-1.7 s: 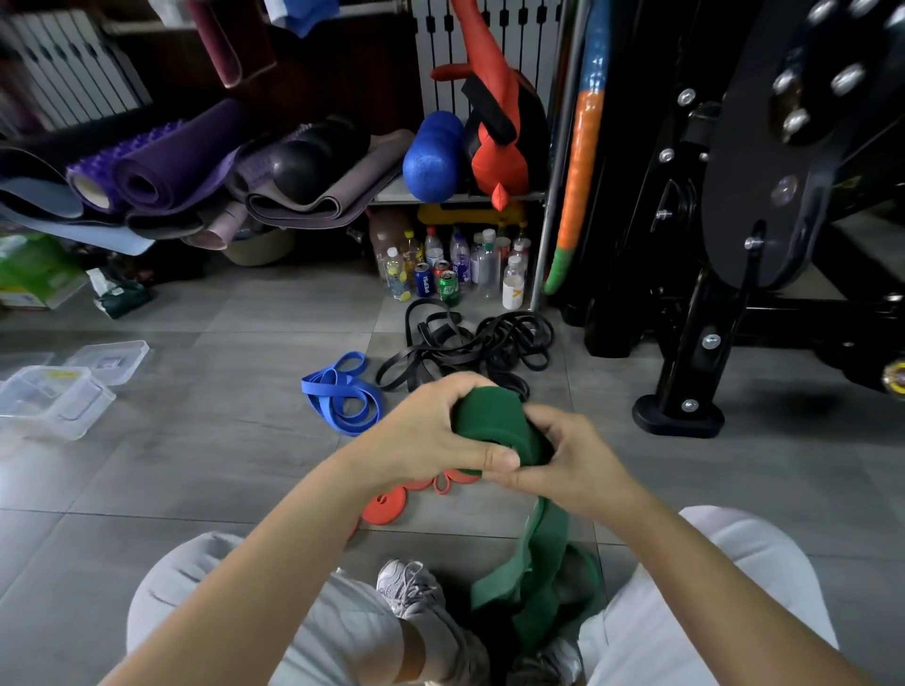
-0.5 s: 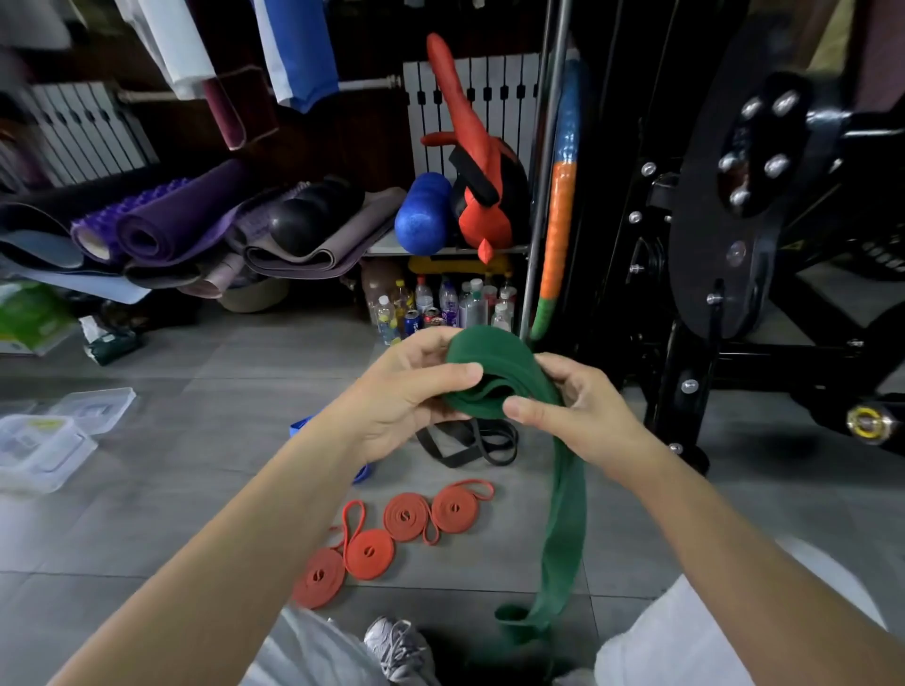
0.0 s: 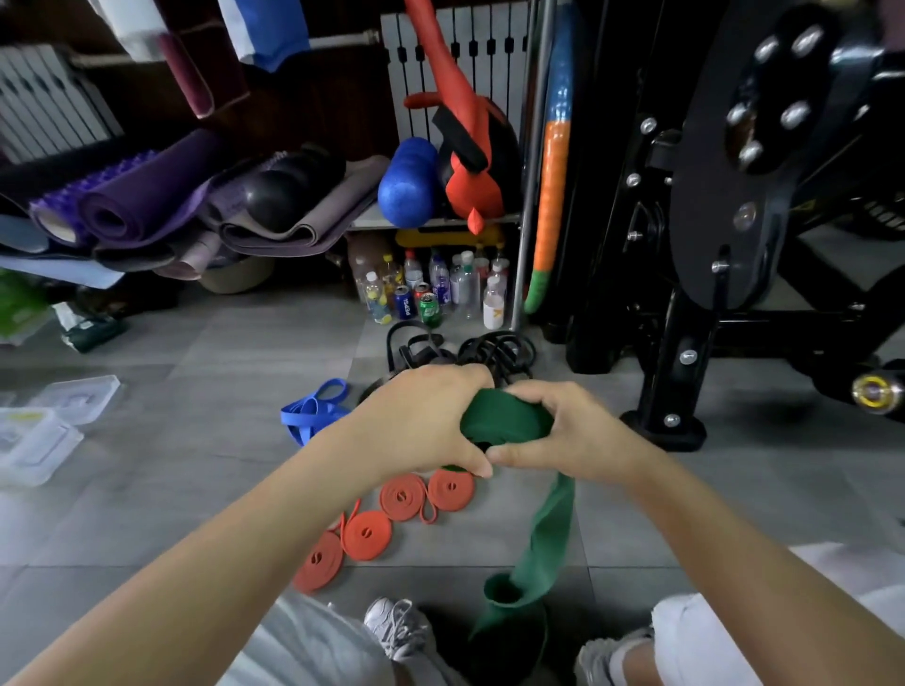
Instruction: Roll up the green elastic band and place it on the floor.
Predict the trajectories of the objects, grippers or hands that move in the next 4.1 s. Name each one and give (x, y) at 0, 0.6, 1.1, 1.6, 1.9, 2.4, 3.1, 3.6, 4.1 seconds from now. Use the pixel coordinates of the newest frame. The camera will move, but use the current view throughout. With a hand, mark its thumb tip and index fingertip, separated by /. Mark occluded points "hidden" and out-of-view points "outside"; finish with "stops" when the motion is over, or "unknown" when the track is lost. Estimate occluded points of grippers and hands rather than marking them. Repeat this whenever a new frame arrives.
green elastic band: (503, 421) (491, 421) (484, 446) (468, 323) (420, 231) (464, 376) (475, 415) (485, 397) (490, 448)
left hand: (497, 469)/(493, 397) (498, 437)/(488, 384) (489, 475)/(475, 420) (476, 336)/(467, 293) (425, 239)/(417, 208) (462, 395)/(450, 347) (492, 441)/(490, 386) (478, 409)/(476, 365) (496, 469)/(498, 417)
right hand: (485, 455)/(485, 420) (491, 477)/(492, 419) (476, 486)/(472, 429) (470, 382)/(485, 339) (455, 285)/(450, 255) (474, 411)/(470, 360) (493, 464)/(485, 400) (493, 449)/(495, 391) (496, 479)/(498, 422)

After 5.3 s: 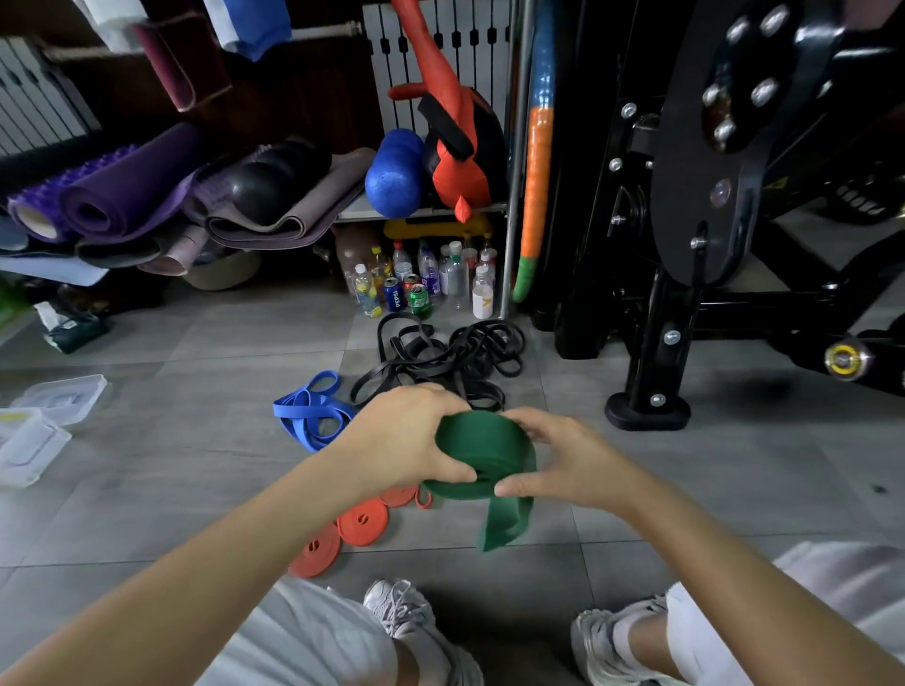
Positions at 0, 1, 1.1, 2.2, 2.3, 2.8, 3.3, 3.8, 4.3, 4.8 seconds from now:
green elastic band: (482, 453) (482, 453) (482, 452) (485, 455) (485, 448) (483, 431) (482, 453) (450, 432) (391, 434) (393, 439)
left hand: (480, 472)/(474, 425) (484, 492)/(488, 407) (480, 477)/(476, 413) (480, 487)/(472, 420) (486, 472)/(463, 424) (472, 456)/(459, 402) (479, 486)/(459, 443) (438, 446)/(432, 403) (367, 454)/(366, 418) (370, 453)/(372, 418)
right hand: (488, 492)/(482, 428) (489, 482)/(482, 446) (483, 478)/(476, 439) (471, 484)/(468, 424) (469, 479)/(474, 409) (496, 460)/(497, 407) (472, 493)/(474, 433) (534, 510)/(537, 502) (579, 467)/(559, 466) (576, 459)/(566, 478)

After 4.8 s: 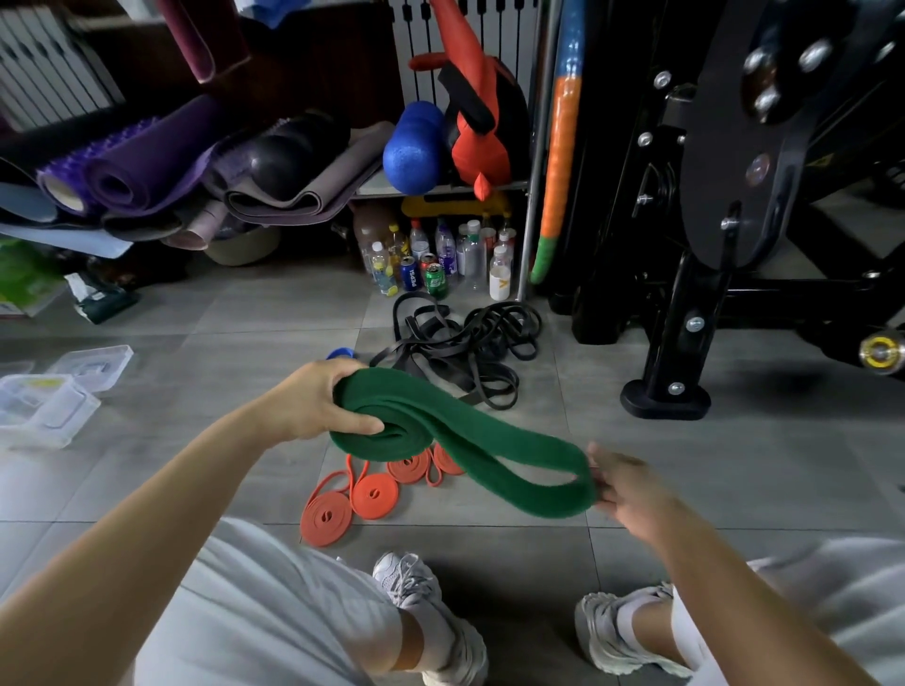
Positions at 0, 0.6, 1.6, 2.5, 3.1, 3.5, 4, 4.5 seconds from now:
green elastic band: (403, 417) (450, 445) (500, 399) (477, 402) (487, 391) (502, 354) (527, 390) (499, 459)
left hand: (379, 429)/(382, 395) (436, 468)/(435, 431) (495, 409)/(479, 367) (476, 408)/(455, 366) (483, 389)/(456, 367) (503, 350)/(479, 338) (491, 379)/(488, 380) (485, 466)/(485, 461)
right hand: (588, 444)/(576, 463) (452, 478)/(453, 429) (532, 415)/(532, 371) (523, 420)/(550, 399) (505, 397)/(524, 363) (508, 347)/(539, 332) (529, 388)/(549, 378) (502, 460)/(514, 449)

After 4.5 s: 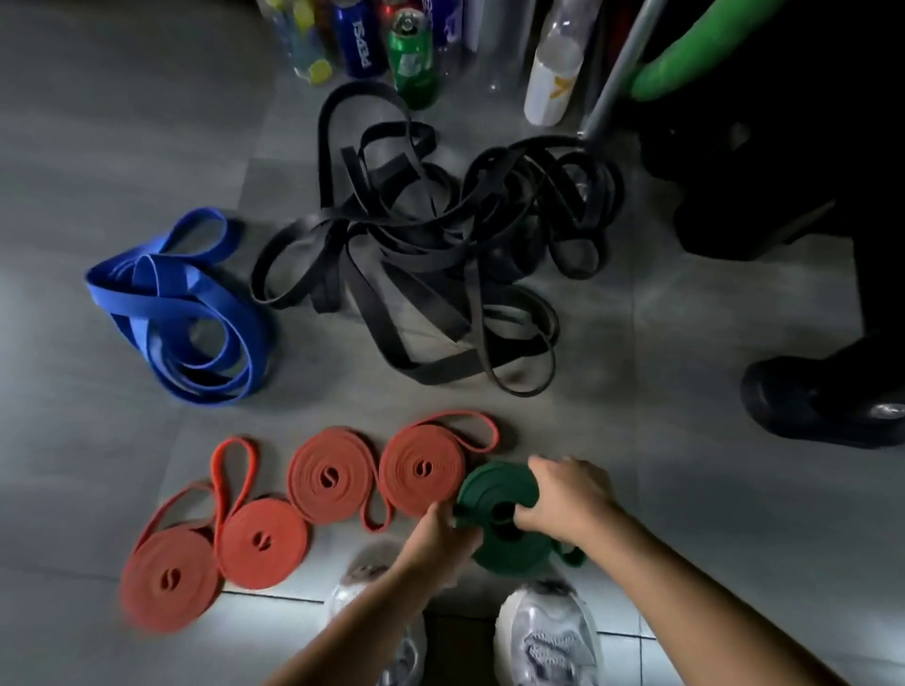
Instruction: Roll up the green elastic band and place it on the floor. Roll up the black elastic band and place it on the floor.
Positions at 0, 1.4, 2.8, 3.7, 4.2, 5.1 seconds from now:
wide black elastic band: (424, 304) (425, 317) outside (475, 354) hidden hidden
thin black elastic band: (502, 311) (502, 337) hidden hidden hidden hidden
left hand: (475, 529)/(477, 526) (449, 378)/(450, 394) unknown
right hand: (509, 511)/(533, 481) (524, 392)/(513, 383) unknown

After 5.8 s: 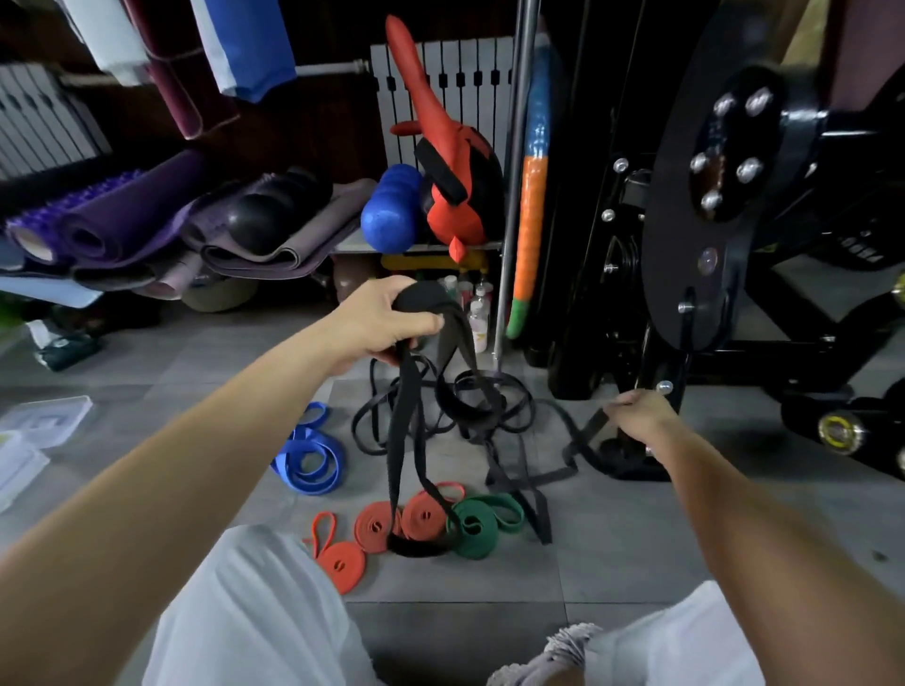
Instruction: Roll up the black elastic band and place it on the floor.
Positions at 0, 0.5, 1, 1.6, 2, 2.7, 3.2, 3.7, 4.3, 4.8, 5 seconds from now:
wide black elastic band: (431, 354) (445, 383) (408, 435) (438, 502) (433, 468) (414, 501) (412, 555) (408, 537) (401, 592) (388, 601) (373, 582)
thin black elastic band: (559, 455) (486, 531) stops
left hand: (441, 323)/(436, 312) (435, 370)/(441, 354) (386, 456)/(377, 444) (362, 562)/(344, 504) (441, 493)/(436, 470) (410, 510)/(412, 476) (398, 587)/(405, 489) (404, 567)/(406, 528) (384, 615)/(378, 523) (384, 636)/(393, 593) (371, 626)/(377, 572)
right hand: (609, 407)/(614, 411) (461, 413)/(458, 359) (492, 493)/(502, 478) (495, 462)/(485, 431) (437, 494)/(434, 451) (402, 544)/(401, 476) (413, 573)/(401, 531) (403, 589)/(401, 526) (384, 621)/(397, 577) (384, 638)/(383, 565) (374, 642)/(383, 577)

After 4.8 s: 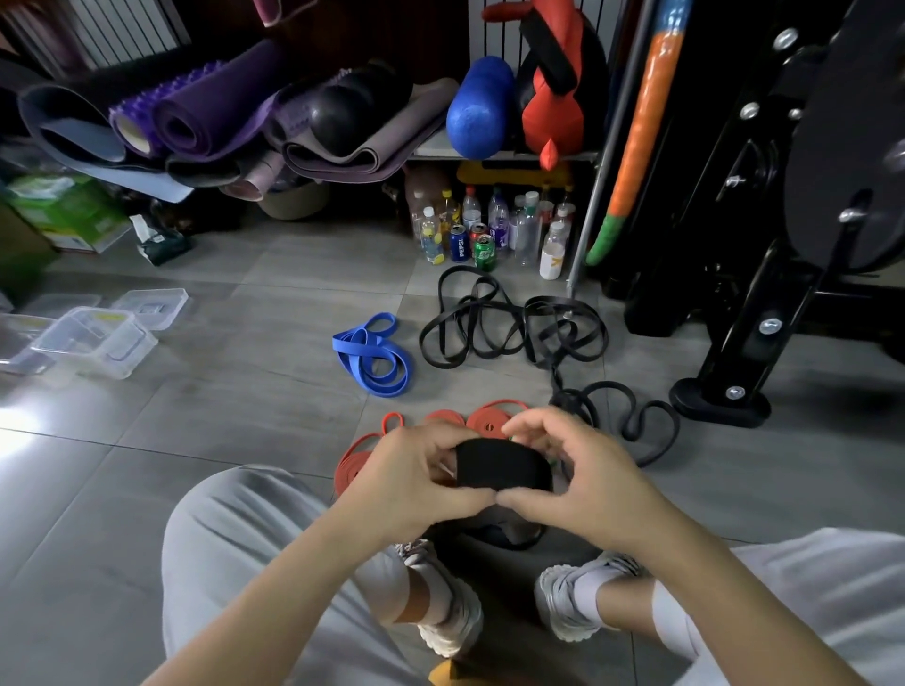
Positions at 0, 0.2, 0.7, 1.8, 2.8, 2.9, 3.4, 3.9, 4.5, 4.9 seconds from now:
wide black elastic band: (502, 467) (492, 445) (499, 455) (491, 447) (427, 428) (419, 447) (389, 456) (444, 472) (461, 470) (457, 446)
left hand: (496, 496)/(509, 459) (495, 479)/(496, 437) (506, 524)/(499, 423) (511, 484)/(491, 417) (420, 460)/(406, 393) (417, 482)/(412, 399) (400, 489)/(396, 439) (446, 493)/(449, 423) (451, 482)/(455, 421) (448, 489)/(442, 437)
right hand: (496, 498)/(498, 434) (492, 496)/(499, 444) (481, 484)/(481, 442) (479, 477)/(479, 451) (426, 463)/(424, 421) (416, 480)/(413, 445) (411, 497)/(401, 443) (447, 502)/(446, 461) (472, 512)/(464, 451) (475, 493)/(463, 428)

